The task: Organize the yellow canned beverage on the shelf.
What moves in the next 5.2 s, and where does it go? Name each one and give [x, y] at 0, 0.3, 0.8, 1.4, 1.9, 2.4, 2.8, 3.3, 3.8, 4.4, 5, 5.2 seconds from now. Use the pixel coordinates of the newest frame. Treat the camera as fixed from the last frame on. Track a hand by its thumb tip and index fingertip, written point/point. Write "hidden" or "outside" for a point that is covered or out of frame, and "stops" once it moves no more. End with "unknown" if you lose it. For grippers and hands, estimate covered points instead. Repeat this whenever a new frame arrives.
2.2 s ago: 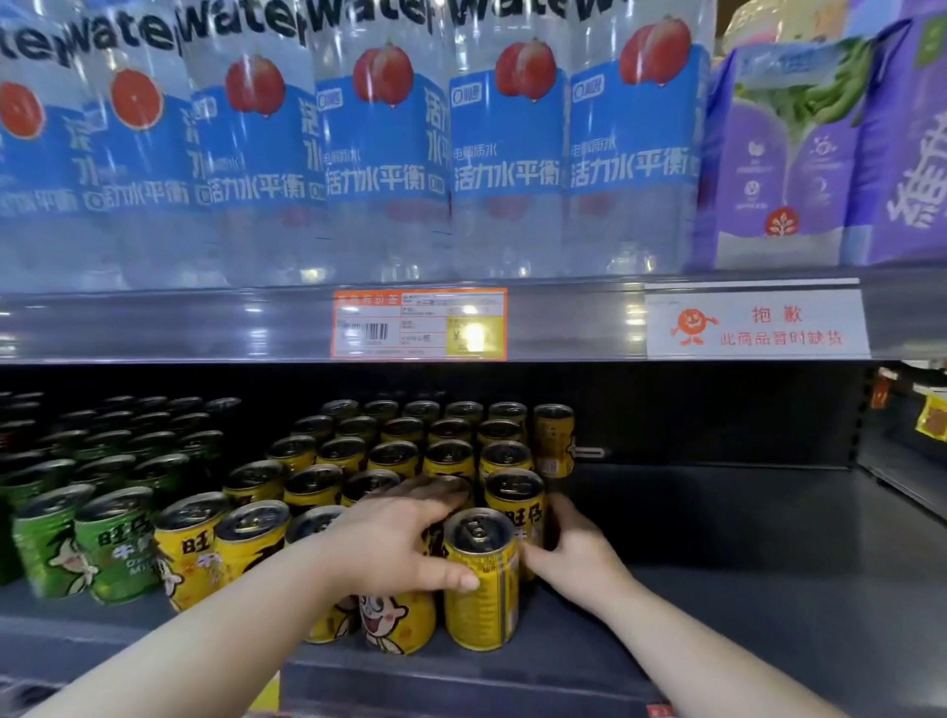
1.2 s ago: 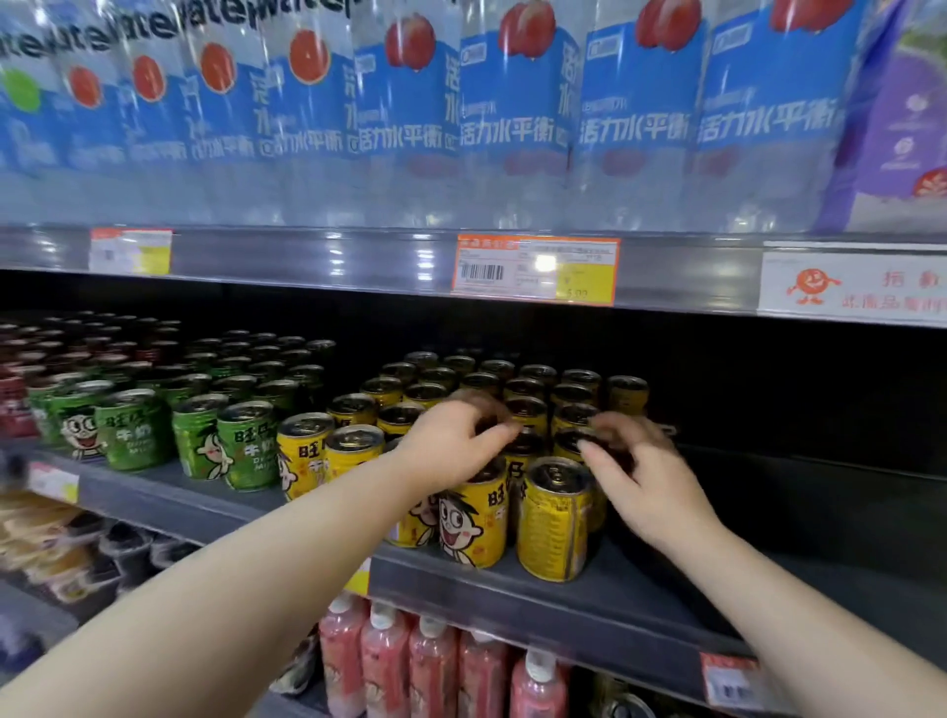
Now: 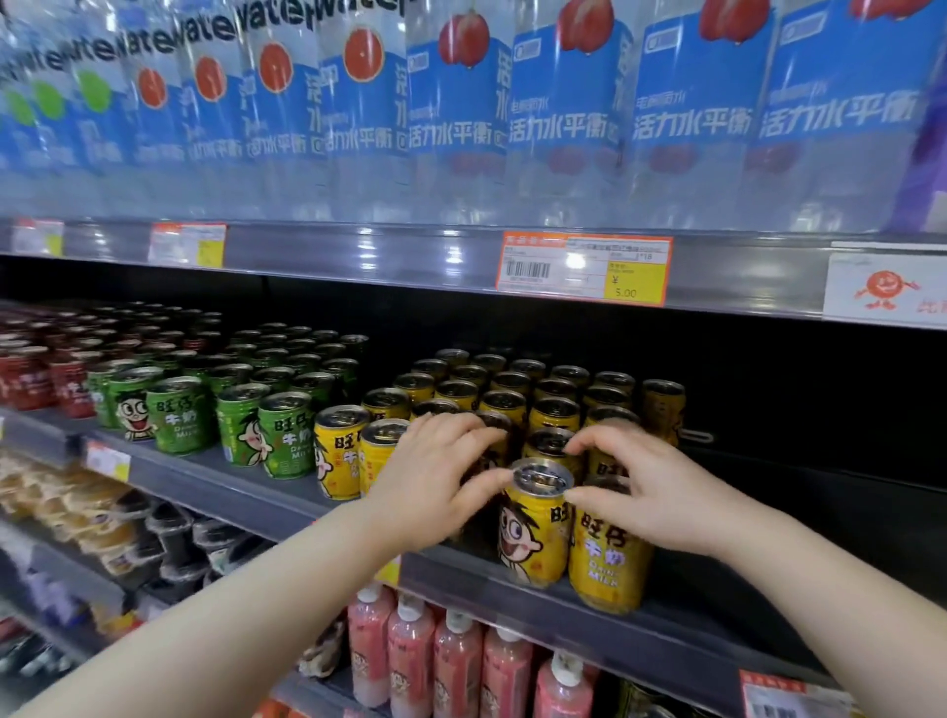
yellow milk can: [340, 452] [340, 452] [282, 441] [251, 450] [266, 454] [293, 434] stops
yellow milk can: [383, 452] [383, 452] [383, 452] [384, 473] [383, 473] [386, 482] stops
yellow milk can: [443, 500] [443, 500] [431, 491] [411, 497] [411, 497] [424, 490] [425, 493] [428, 502] [430, 517] [448, 498] stops
yellow milk can: [536, 523] [536, 523] [536, 523] [536, 523] [536, 523] [536, 523] [536, 523] [508, 513] [505, 515] [513, 515] stops
yellow milk can: [611, 551] [592, 550] [592, 550] [592, 550] [592, 550] [592, 550] [592, 550] [592, 550] [596, 542] [589, 540] stops
left hand: [513, 470]/[504, 427] [396, 481]/[374, 404] [351, 473]/[367, 391] [339, 470]/[368, 412] [338, 476]/[375, 403] [387, 481]/[422, 418] [392, 480]/[428, 424] [442, 502]/[487, 440] [490, 509]/[540, 454] [483, 432]/[514, 404] [394, 415]/[405, 394] [386, 420]/[402, 396]
right hand: [557, 489]/[550, 442] [516, 468]/[500, 441] [416, 500]/[402, 412] [372, 473]/[387, 407] [354, 472]/[392, 408] [429, 489]/[447, 430] [405, 477]/[454, 425] [486, 509]/[498, 432] [562, 508]/[610, 465] [513, 440]/[543, 429] [415, 423]/[430, 396] [419, 427]/[430, 395]

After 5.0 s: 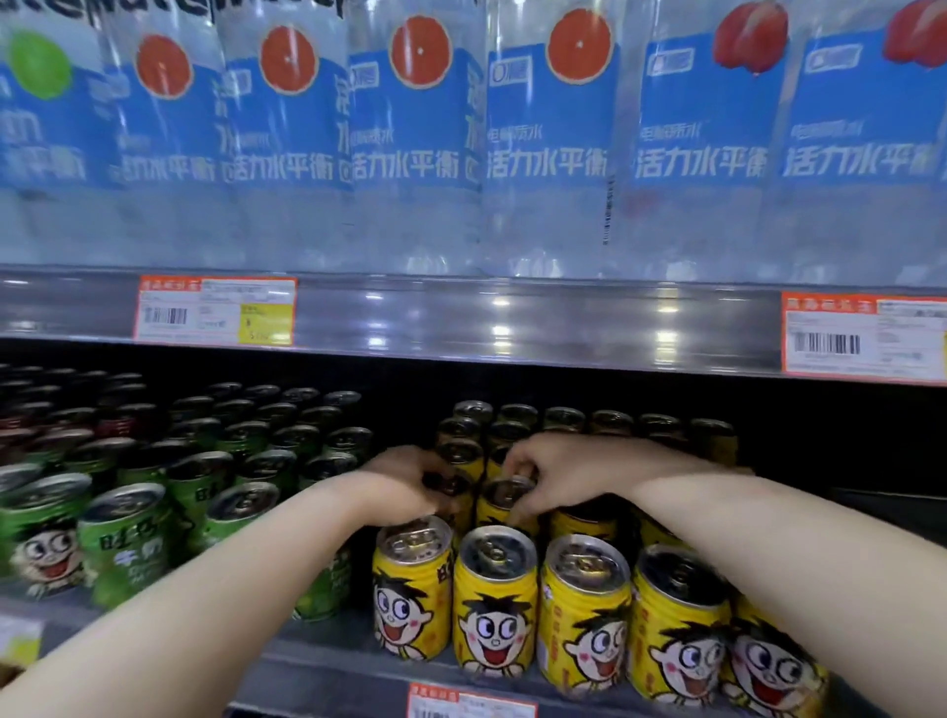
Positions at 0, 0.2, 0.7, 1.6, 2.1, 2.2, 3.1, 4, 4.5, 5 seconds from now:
yellow milk can: hidden [675, 534] [675, 534] [764, 537] stops
left hand: [460, 504]/[456, 471] [457, 513]/[457, 475] [531, 500]/[533, 481] [626, 522]/[624, 487] [513, 464]/[497, 436] [502, 454]/[490, 431] [658, 510]/[641, 468] [458, 558]/[434, 467] [464, 566]/[408, 486] [469, 568]/[389, 467]
right hand: [500, 515]/[495, 472] [508, 520]/[495, 471] [570, 520]/[551, 471] [750, 550]/[701, 500] [617, 485]/[602, 453] [618, 488]/[604, 453] [687, 505]/[669, 465] [544, 593]/[515, 517] [532, 640]/[523, 504] [571, 574]/[554, 482]

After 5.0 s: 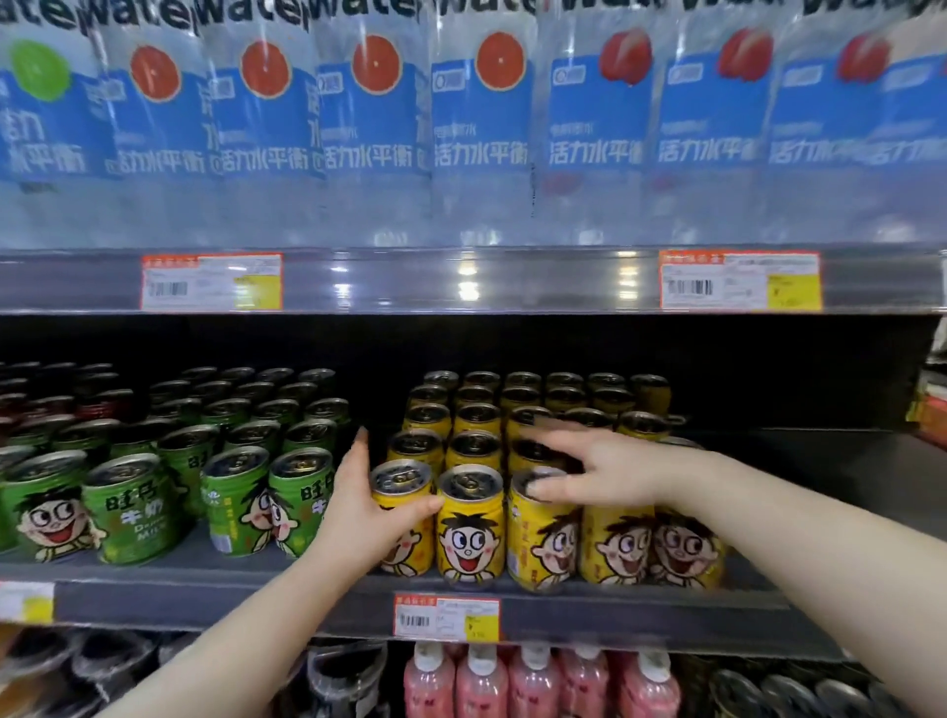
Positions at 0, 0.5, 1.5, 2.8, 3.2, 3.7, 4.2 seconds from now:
yellow milk can: [402, 518] [389, 494] [389, 494] [409, 516] [409, 518] [415, 527] [415, 527]
yellow milk can: [688, 545] [687, 537] [720, 546] [702, 530] [701, 532] [716, 544] [716, 544]
left hand: [442, 497]/[368, 423] [520, 532]/[513, 445] [483, 537]/[451, 446] [414, 464]/[424, 458] [425, 457]/[382, 431] [487, 536]/[483, 450] [476, 539]/[434, 426]
right hand: [524, 489]/[510, 424] [663, 547]/[622, 452] [661, 565]/[611, 436] [724, 451]/[665, 472] [741, 446]/[697, 458] [559, 535]/[537, 455] [573, 512]/[559, 436]

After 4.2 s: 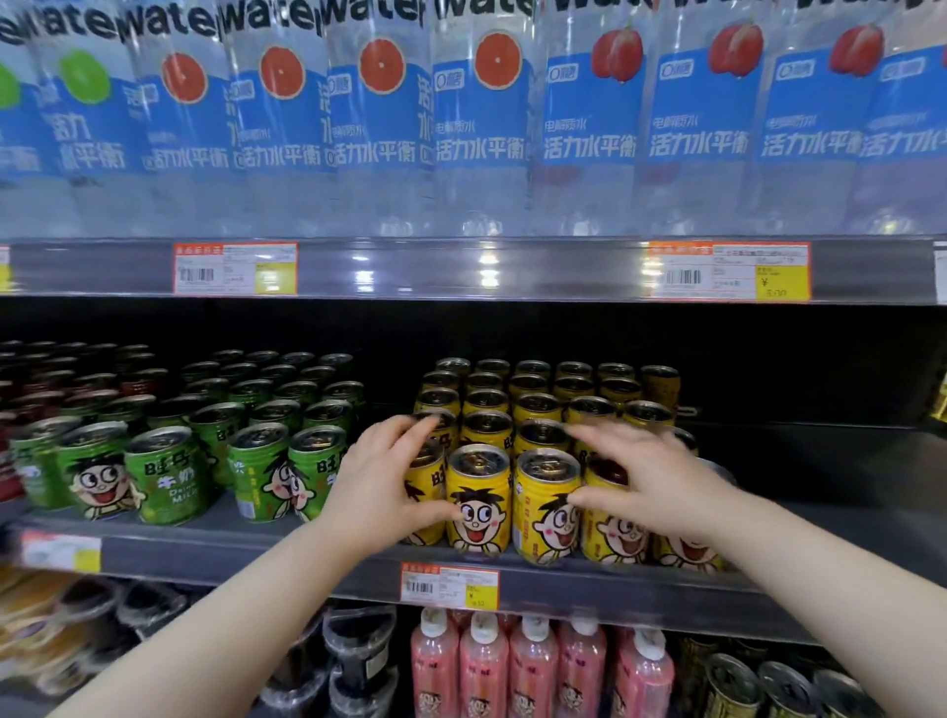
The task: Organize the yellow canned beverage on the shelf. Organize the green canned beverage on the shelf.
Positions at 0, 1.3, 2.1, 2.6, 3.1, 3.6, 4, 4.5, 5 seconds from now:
green milk can: [318, 471] [318, 471] [309, 480] [298, 491] [298, 491] [300, 478] [282, 483] [290, 486] [292, 487]
green milk can: [260, 471] [260, 471] [260, 471] [254, 476] [231, 482] stops
green milk can: [98, 469] [98, 469] [98, 469] [98, 469] [98, 469] [87, 481] [105, 471] [114, 479] [114, 476]
left hand: [473, 513]/[439, 408] [436, 500]/[377, 421] [150, 486]/[152, 408] [151, 482]/[201, 422] [150, 483]/[196, 420] [113, 426]/[141, 396] [100, 472]/[131, 415] [102, 482]/[141, 412] [54, 467]/[85, 412]
right hand: [565, 491]/[557, 420] [679, 523]/[693, 450] [265, 462]/[261, 420] [242, 481]/[234, 419] [200, 493]/[231, 416] [268, 479]/[307, 417] [270, 484]/[278, 422] [269, 494]/[284, 425] [274, 492]/[282, 426]

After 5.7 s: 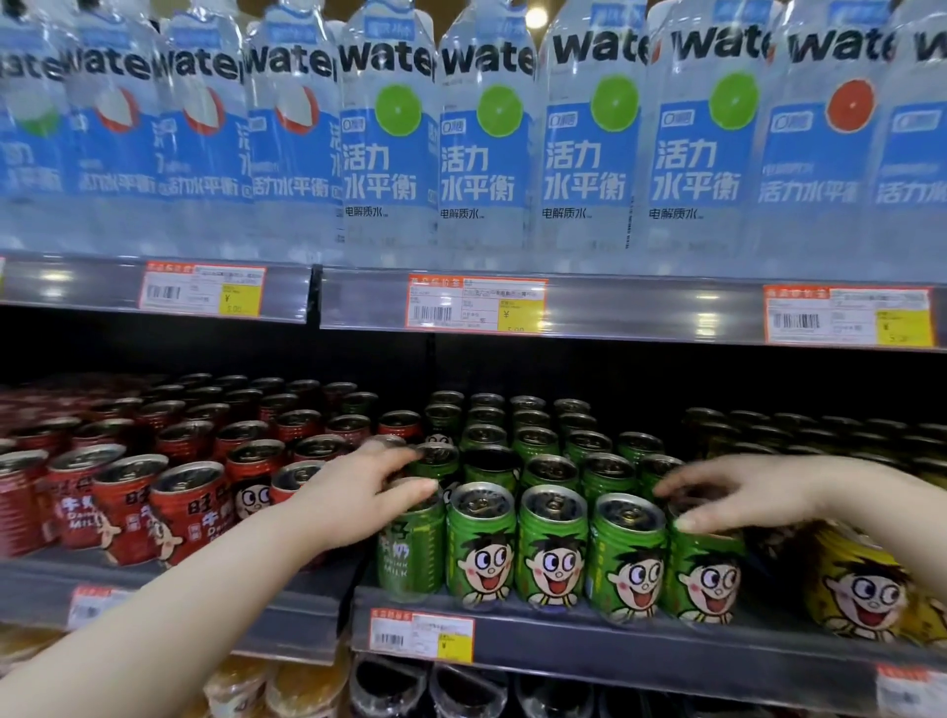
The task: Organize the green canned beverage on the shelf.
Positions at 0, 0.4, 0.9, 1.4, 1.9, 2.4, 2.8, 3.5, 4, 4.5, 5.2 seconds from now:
green milk can: [490, 468] [490, 468] [490, 468] [490, 468] [490, 469] [491, 449] [497, 393] [483, 434] [490, 469] stops
green milk can: hidden hidden hidden hidden hidden hidden hidden [374, 481] [367, 474] [360, 466] [482, 393]
left hand: [446, 486]/[425, 445] [463, 474]/[446, 431] [460, 486]/[448, 447] [448, 436]/[445, 436] [438, 440]/[439, 433] [464, 463]/[458, 414] [485, 415]/[465, 388] [473, 442]/[473, 388] [435, 479]/[446, 440] [359, 413]/[368, 409] [425, 421]/[430, 404]
right hand: [661, 534]/[641, 492] [667, 489]/[650, 445] [667, 498]/[653, 462] [547, 455]/[538, 426] [472, 480]/[481, 444] [475, 458]/[483, 397] [514, 374]/[503, 383] [477, 448]/[470, 403] [488, 489]/[479, 434] [385, 451]/[397, 419] [481, 386]/[501, 382]

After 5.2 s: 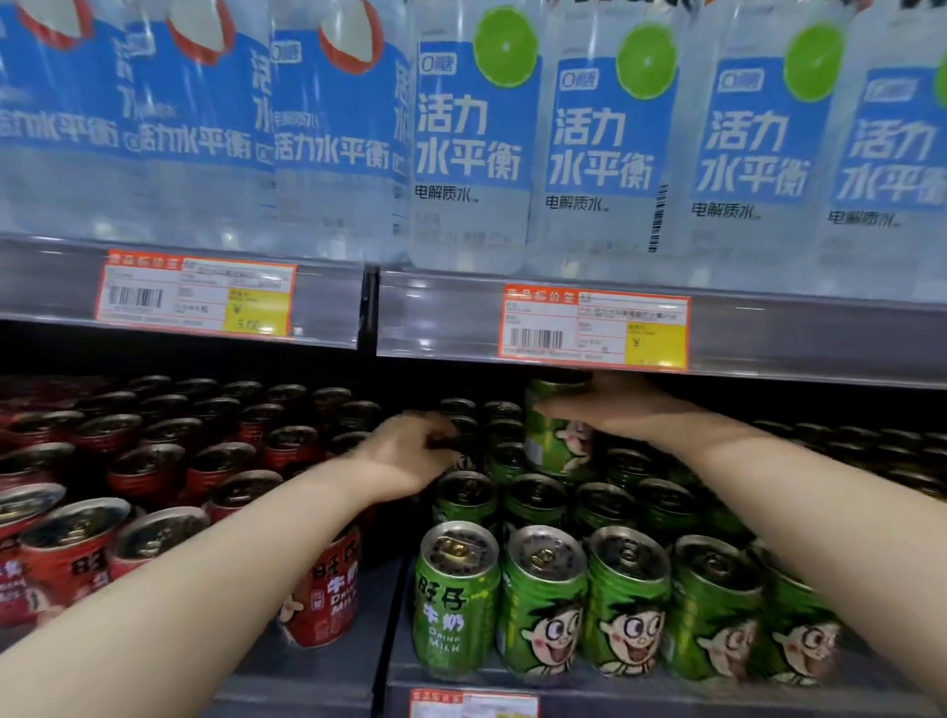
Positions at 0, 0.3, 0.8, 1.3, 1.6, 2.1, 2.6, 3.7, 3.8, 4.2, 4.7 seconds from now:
green milk can: [559, 428] [654, 447] [631, 433] [631, 433] [631, 433] [631, 433] hidden hidden hidden hidden hidden
red milk can: [413, 453] [414, 456] [416, 462] [408, 466] [409, 469] [392, 543] [389, 534] stops
green milk can: [358, 417] [358, 417] [358, 417] [358, 417] [358, 417] [358, 417] [358, 417] [358, 417] [358, 417] [359, 414] [366, 393]
left hand: [455, 445]/[456, 423] [441, 435]/[448, 419] [406, 446]/[408, 428] [376, 490]/[364, 453] [368, 500]/[345, 461] [364, 497]/[344, 460] stops
right hand: [529, 408]/[543, 400] [630, 436]/[628, 387] [565, 406]/[566, 372] [394, 462]/[397, 402] [391, 476]/[392, 425] [362, 504]/[366, 466] [358, 471]/[343, 434] [355, 462]/[337, 428] [359, 463]/[335, 429] [346, 424]/[358, 397] [359, 400]/[370, 373]

